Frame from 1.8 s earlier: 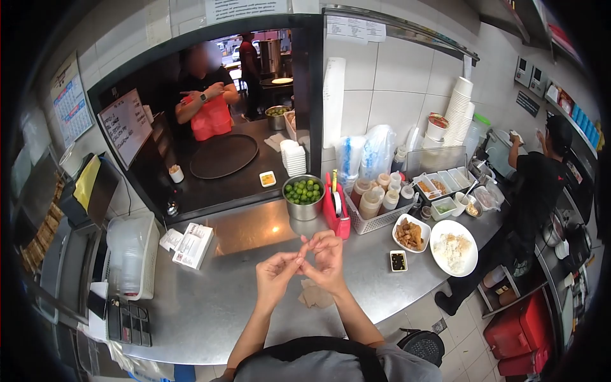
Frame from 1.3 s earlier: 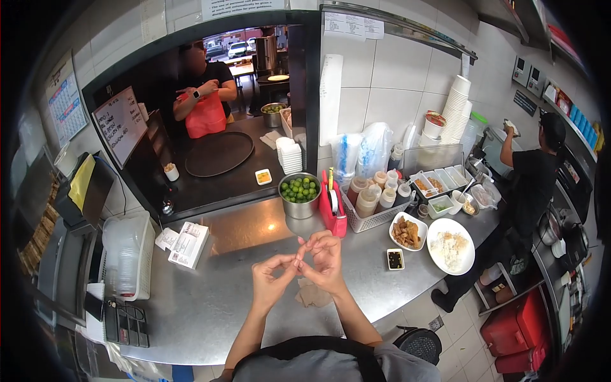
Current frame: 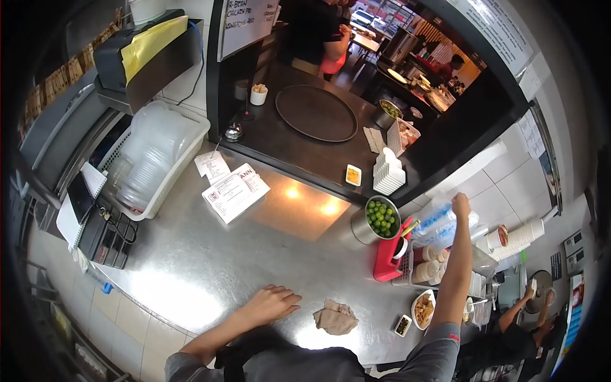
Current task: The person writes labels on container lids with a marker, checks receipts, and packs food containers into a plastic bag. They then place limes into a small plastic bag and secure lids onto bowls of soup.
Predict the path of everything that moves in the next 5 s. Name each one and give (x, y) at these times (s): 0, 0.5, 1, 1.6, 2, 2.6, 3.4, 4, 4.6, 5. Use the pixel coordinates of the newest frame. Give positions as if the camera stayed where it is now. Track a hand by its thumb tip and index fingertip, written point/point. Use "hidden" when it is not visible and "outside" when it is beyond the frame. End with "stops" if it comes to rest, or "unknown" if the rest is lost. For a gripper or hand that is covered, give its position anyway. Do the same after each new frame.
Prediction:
small clear plastic bag: hidden (480, 196) (441, 217) (332, 270) (315, 296) (320, 315) (337, 326) (342, 324) (328, 322) (351, 333)
white printed takeout box: (236, 193) (236, 193) (232, 196) (211, 208) stops
left hand: (296, 310)/(297, 300) (263, 236)/(253, 195) (237, 219)/(230, 178) (305, 321)/(315, 298) (289, 298)/(298, 281) (299, 312)/(303, 294) (329, 326)/(333, 291) (332, 348)/(342, 323) (316, 355)/(308, 358) (339, 364)/(322, 368)
right hand: (458, 197)/(458, 198) (493, 175)/(496, 173) (453, 181)/(456, 175) (358, 230)/(356, 230) (387, 217)/(385, 206) (385, 221)/(389, 211) (334, 314)/(330, 302) (323, 344)/(326, 338) (418, 347)/(433, 329) (354, 351)/(334, 343)

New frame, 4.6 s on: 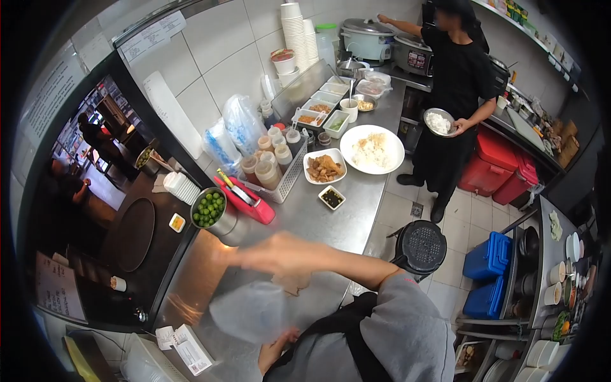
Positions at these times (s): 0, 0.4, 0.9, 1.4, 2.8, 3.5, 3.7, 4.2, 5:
small clear plastic bag: (250, 312) (242, 310) (242, 287) (279, 316) (293, 308) (254, 298) (246, 285) (249, 282) (250, 299)
small green lime: hidden hidden (266, 339) (272, 336) (299, 315) hidden hidden hidden hidden
left hand: (283, 331)/(289, 336) (276, 328)/(287, 338) (250, 321)/(264, 333) (268, 319)/(275, 331) (301, 329)/(290, 325) (245, 310)/(242, 306) (245, 307)/(244, 304) (249, 306)/(250, 299) (254, 307)/(255, 300)
right hand: (251, 269)/(225, 255) (254, 318)/(252, 326) (262, 244)/(248, 235) (297, 304)/(296, 304) (290, 309)/(288, 302) (256, 286)/(249, 297) (254, 309)/(241, 299) (255, 309)/(246, 295) (257, 308)/(250, 298)

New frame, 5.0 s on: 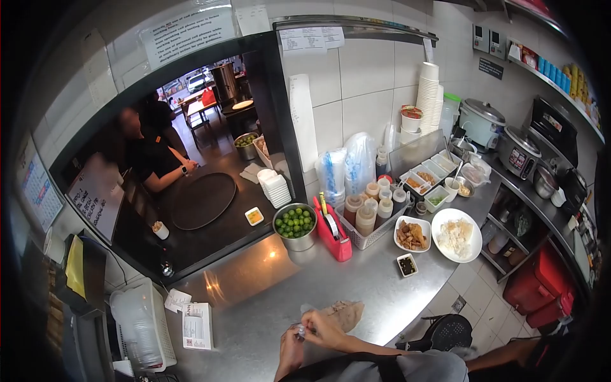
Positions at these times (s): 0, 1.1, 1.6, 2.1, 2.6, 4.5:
small clear plastic bag: (305, 323) (299, 360) (180, 316) (188, 325) (189, 319) hidden
small green lime: hidden (296, 361) (231, 346) (186, 327) (190, 323) hidden
left hand: (298, 329)/(302, 324) (307, 361)/(308, 352) (187, 317)/(179, 315) (206, 331)/(186, 322) (234, 354)/(212, 345) (331, 317)/(337, 297)
right hand: (305, 333)/(305, 322) (315, 351)/(305, 341) (348, 324)/(346, 319) (310, 101)/(305, 91) (322, 46)/(324, 50) (398, 373)/(394, 366)

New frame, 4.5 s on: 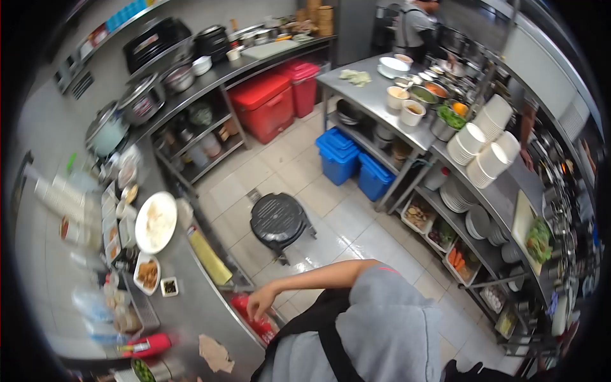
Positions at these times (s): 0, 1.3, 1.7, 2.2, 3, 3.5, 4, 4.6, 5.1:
paper bowl of orange soup: (403, 60) (403, 60) (403, 60) (403, 60) (403, 59) (405, 57) (406, 45) (396, 48) (389, 65)
left hand: (196, 381)/outside (342, 139)/(338, 128) (359, 82)/(357, 72) (369, 73)/(366, 68) (368, 74)/(366, 69) (370, 72)/(367, 68) (370, 66)/(364, 60) (386, 45)/(390, 50) (380, 63)/(384, 68)
right hand: (258, 322)/(253, 322) (395, 72)/(388, 77) (406, 49)/(403, 52) (414, 60)/(414, 63) (409, 63)/(407, 66) (413, 61)/(411, 64) (416, 49)/(414, 52) (409, 53)/(407, 56) (399, 74)/(397, 78)

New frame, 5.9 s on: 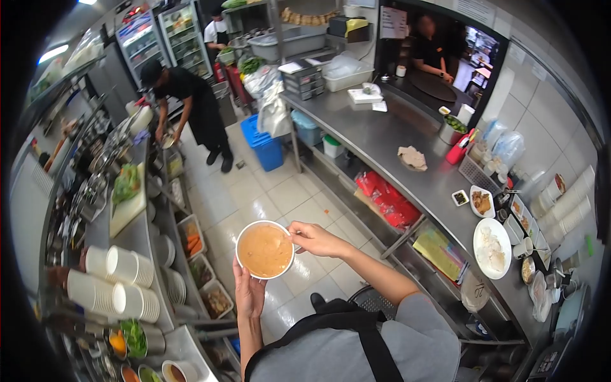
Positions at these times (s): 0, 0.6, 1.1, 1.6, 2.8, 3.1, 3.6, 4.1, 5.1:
paper bowl of orange soup: (264, 250) (345, 138) (377, 123) (383, 121) (382, 122) (383, 122) (391, 121) (395, 122) (395, 122)
beige wiping cloth: (411, 158) (411, 158) (411, 158) (411, 158) (393, 116) (402, 119) (397, 125) (382, 122) (397, 117)
left hand: (242, 266)/(242, 250) (326, 133)/(332, 131) (366, 111)/(372, 114) (374, 110)/(379, 115) (381, 113)/(379, 116) (376, 114)/(375, 118) (380, 118)/(379, 122) (381, 121)/(381, 125) (329, 74)/(333, 69)
right hand: (289, 238)/(291, 241) (364, 146)/(363, 149) (389, 134)/(388, 134) (392, 134)/(391, 137) (392, 119)/(392, 117) (396, 125)/(397, 124) (393, 125)/(395, 125) (388, 121)/(390, 120) (420, 136)/(428, 134)

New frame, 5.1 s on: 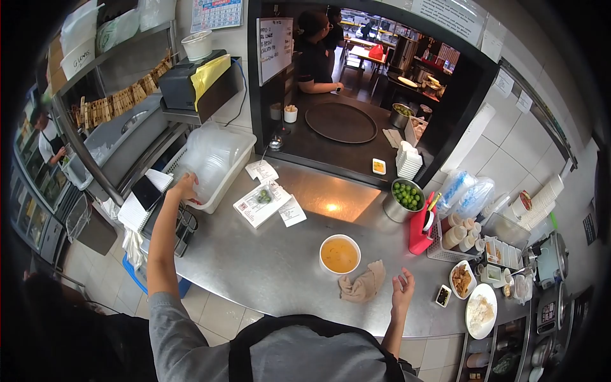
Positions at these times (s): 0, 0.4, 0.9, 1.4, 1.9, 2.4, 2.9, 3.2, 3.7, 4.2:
clear round plastic lid: hidden hidden hidden hidden (191, 183) (282, 286) (287, 280) (282, 288) (276, 293) (372, 252)
clear round plastic lid: hidden hidden hidden hidden (191, 183) (277, 282) (192, 196) (186, 185) (184, 177) hidden
left hand: (191, 193)/(195, 180) (190, 187)/(194, 181) (192, 185)/(195, 179) (192, 181)/(193, 177) (193, 183)/(195, 176) (280, 285)/(282, 280) (186, 194)/(187, 189) (185, 177)/(188, 176) (190, 187)/(191, 187) (259, 210)/(260, 195)
right hand: (394, 279)/(403, 270) (394, 279)/(403, 270) (393, 277)/(398, 270) (393, 275)/(399, 267) (384, 268)/(386, 261) (297, 284)/(295, 283) (305, 294)/(306, 292) (300, 301)/(300, 300) (299, 301)/(299, 301) (389, 252)/(389, 245)

